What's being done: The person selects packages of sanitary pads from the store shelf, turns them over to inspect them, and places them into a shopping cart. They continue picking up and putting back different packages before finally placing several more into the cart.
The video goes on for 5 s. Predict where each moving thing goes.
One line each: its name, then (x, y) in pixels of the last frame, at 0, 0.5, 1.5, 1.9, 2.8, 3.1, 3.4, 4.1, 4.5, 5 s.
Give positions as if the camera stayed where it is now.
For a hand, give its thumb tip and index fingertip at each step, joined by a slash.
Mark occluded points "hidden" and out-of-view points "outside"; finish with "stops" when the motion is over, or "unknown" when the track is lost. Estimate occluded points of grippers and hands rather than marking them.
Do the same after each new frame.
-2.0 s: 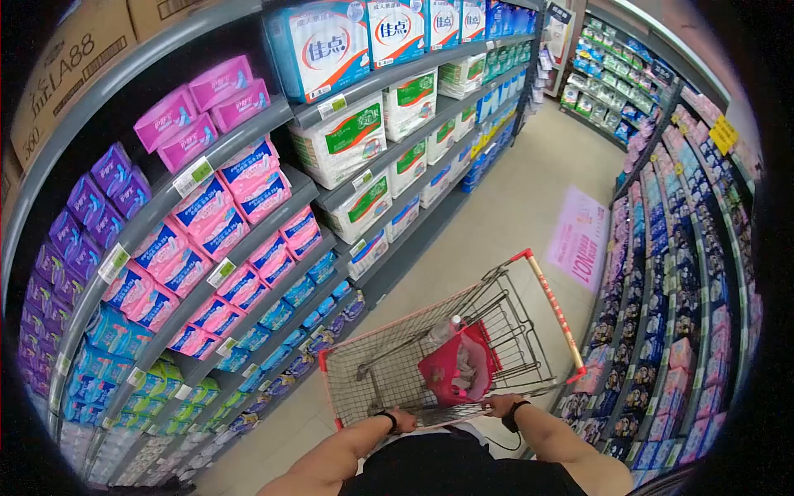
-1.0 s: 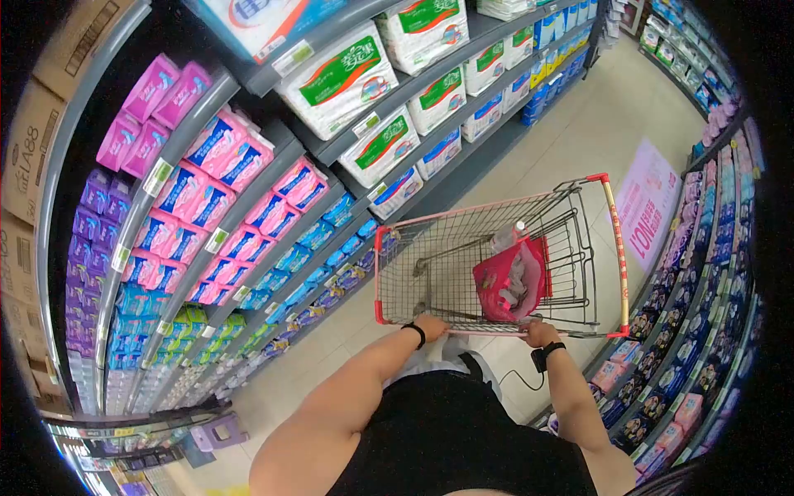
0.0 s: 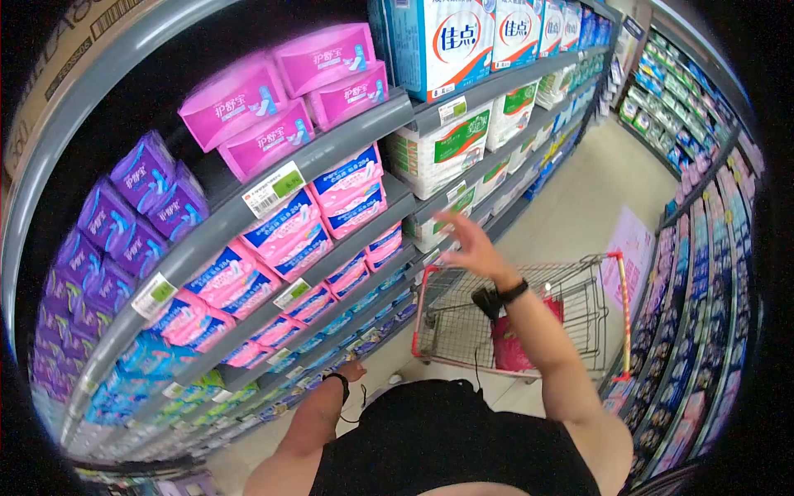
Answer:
pink and blue sanitary pad pack: (345, 177) (353, 186) (397, 189) (483, 303) (495, 239) (482, 235) (480, 225) (492, 234) (494, 246) (511, 288)
left hand: (366, 369)/(356, 375) (322, 385)/(323, 389) (360, 363)/(357, 363) (446, 329)/(444, 301) (495, 258)/(457, 221) (480, 252)/(445, 219) (484, 249)/(442, 213) (498, 259)/(456, 225) (492, 264)/(454, 227) (505, 298)/(489, 254)
right hand: (441, 259)/(438, 215) (359, 168)/(361, 141) (419, 206)/(412, 171) (504, 302)/(495, 284) (441, 348)/(440, 334) (448, 349)/(448, 334) (445, 355)/(448, 337) (441, 342)/(440, 323) (443, 346)/(439, 326) (523, 293)/(526, 264)

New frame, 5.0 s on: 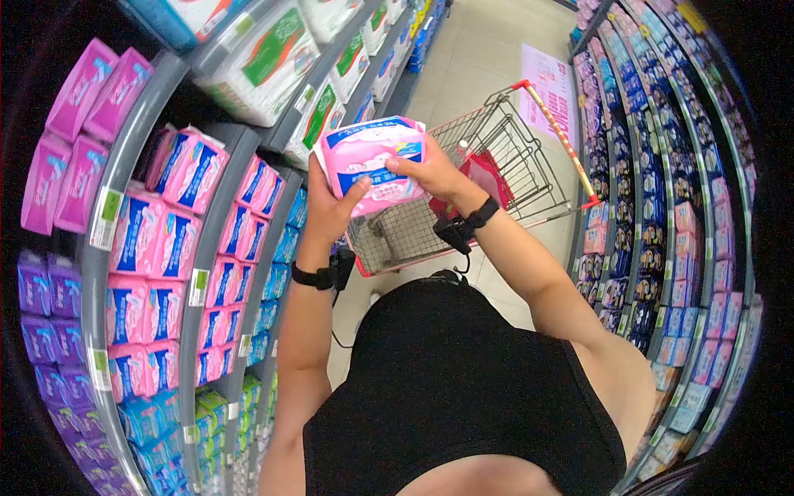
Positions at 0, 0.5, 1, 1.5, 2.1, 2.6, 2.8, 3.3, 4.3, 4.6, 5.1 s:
pink and blue sanitary pad pack: (373, 164) (385, 87) (403, 68) (361, 89) (370, 93) (389, 158) (386, 174) (411, 201) (368, 212) (368, 225) (370, 222)
left hand: (368, 178)/(329, 141) (454, 211)/(442, 206) (452, 211)/(436, 213) (459, 204)/(438, 215) (457, 208)/(436, 212) (366, 194)/(349, 162) (374, 189)/(351, 163) (360, 213)/(382, 203) (326, 226)/(296, 202) (305, 239)/(310, 218) (318, 232)/(303, 213)
right hand: (388, 163)/(383, 130) (402, 88)/(431, 66) (411, 78)/(447, 46) (384, 112)/(409, 64) (374, 119)/(415, 66) (413, 124)/(402, 122) (409, 141)/(394, 144) (439, 186)/(421, 160) (352, 248)/(353, 204) (346, 219)/(342, 207) (352, 220)/(352, 205)

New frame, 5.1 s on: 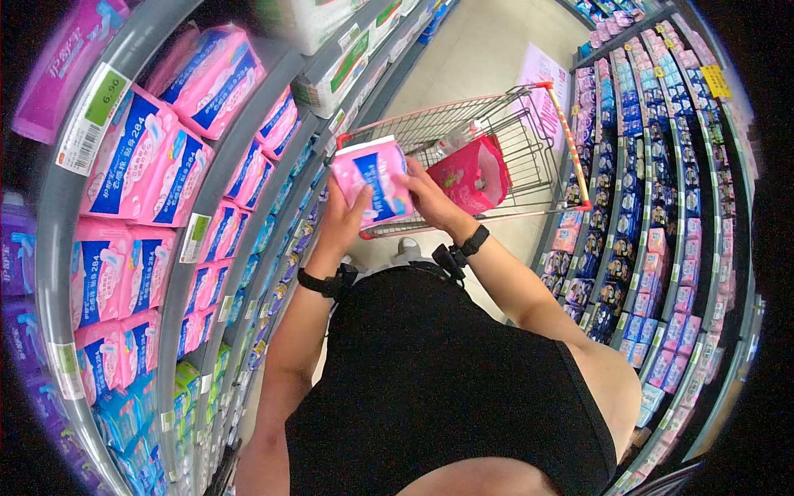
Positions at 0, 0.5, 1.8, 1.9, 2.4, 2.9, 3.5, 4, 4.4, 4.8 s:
pink and blue sanitary pad pack: (373, 182) (401, 191) (376, 189) stops
pink and blue sanitary pad pack: (127, 155) (127, 155) (127, 155) (127, 155) (127, 155) (127, 155) (128, 167) (130, 164) (134, 167) (130, 173)
left hand: (368, 185)/(345, 160) (420, 178)/(410, 172) (443, 203)/(434, 202) (439, 198)/(430, 198) (429, 189)/(417, 186) (340, 235)/(334, 232) (297, 270)/(296, 267) (282, 242)/(280, 239) (297, 242)/(296, 240) (300, 251)/(299, 249)
right hand: (397, 178)/(392, 161) (453, 173)/(428, 176) (464, 159)/(458, 157) (472, 159)/(466, 161) (457, 143)/(452, 147) (327, 123)/(296, 100) (152, 131)/(133, 81) (156, 128)/(136, 92) (150, 141)/(137, 98) (144, 147)/(128, 98)

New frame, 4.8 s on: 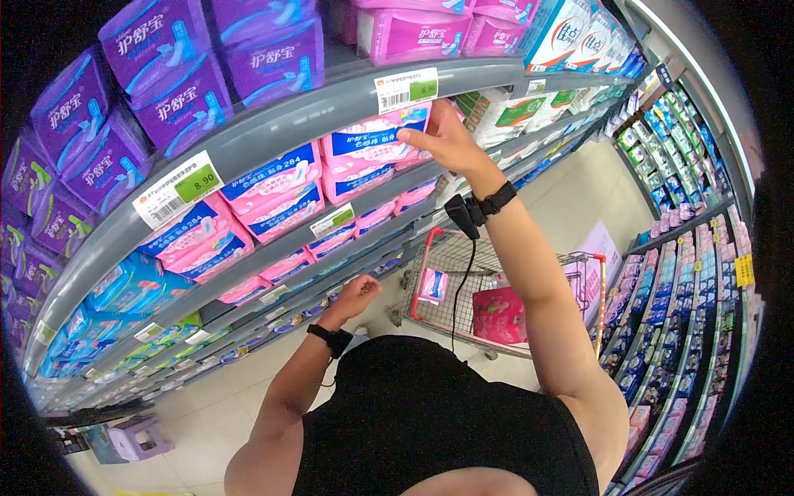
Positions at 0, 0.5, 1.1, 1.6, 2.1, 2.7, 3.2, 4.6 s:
pink and blue sanitary pad pack: (376, 140) (401, 145) (462, 237) (495, 284) (511, 291) (499, 293) (516, 289) (516, 298)
left hand: (381, 290)/(378, 288) (402, 293)/(398, 290) (427, 287)/(413, 248) (483, 294)/(477, 261) (499, 275)/(494, 257) (517, 344)/(518, 250) (520, 326)/(505, 245) (515, 324)/(508, 259)
right hand: (399, 136)/(398, 95) (418, 184)/(430, 119) (483, 247)/(482, 204) (526, 279)/(520, 249) (538, 278)/(514, 270) (503, 305)/(484, 303) (531, 334)/(541, 269) (560, 304)/(534, 267)

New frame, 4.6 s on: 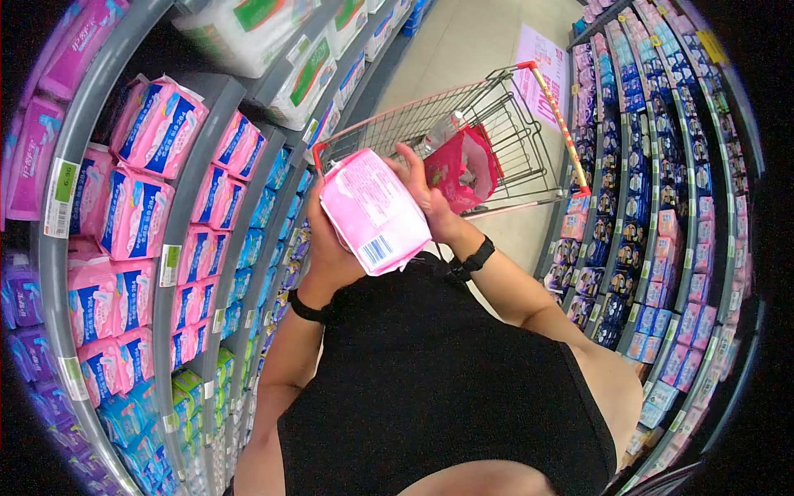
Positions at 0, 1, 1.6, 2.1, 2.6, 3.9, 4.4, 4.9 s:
pink and blue sanitary pad pack: (373, 212) (385, 205) (393, 200) (378, 213) (378, 199) (400, 189) (454, 191) (404, 200)
left hand: (396, 243)/(322, 179) (354, 207)/(352, 190) (363, 211)/(346, 186) (359, 235)/(346, 188) (353, 207)/(350, 187) (364, 207)/(359, 198) (356, 229)/(352, 221) (323, 239)/(320, 233)
right hand: (431, 196)/(390, 148) (417, 181)/(398, 169) (418, 179)/(393, 169) (407, 192)/(383, 183) (414, 183)/(397, 170) (418, 182)/(401, 178) (455, 187)/(453, 185) (409, 206)/(405, 189)

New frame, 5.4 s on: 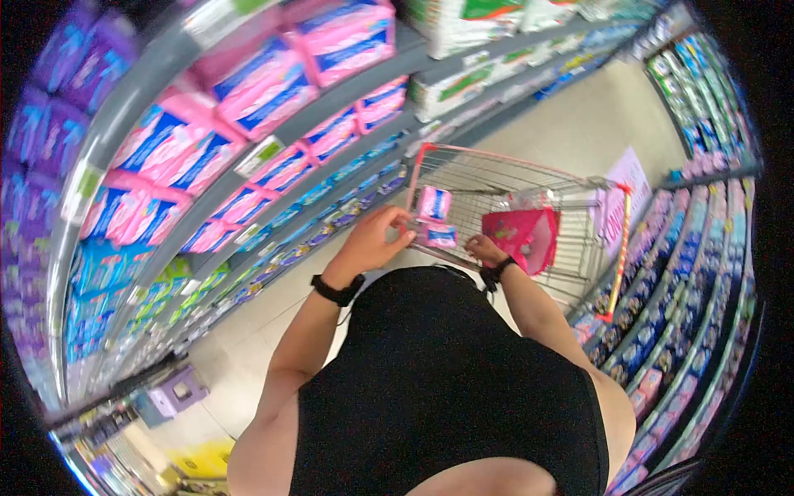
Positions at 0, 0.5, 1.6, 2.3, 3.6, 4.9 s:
pink and blue sanitary pad pack: (167, 143) (167, 143) (166, 134) (252, 128) (469, 225) (386, 218)
left hand: (412, 236)/(407, 219) (254, 150)/(211, 157) (213, 148)/(223, 152) (302, 189)/(302, 191) (464, 236)/(458, 206) (367, 216)/(366, 203)
right hand: (465, 245)/(463, 244) (472, 252)/(470, 254) (469, 255)/(467, 256) (466, 256)/(466, 257) (491, 235)/(483, 209) (392, 212)/(408, 191)

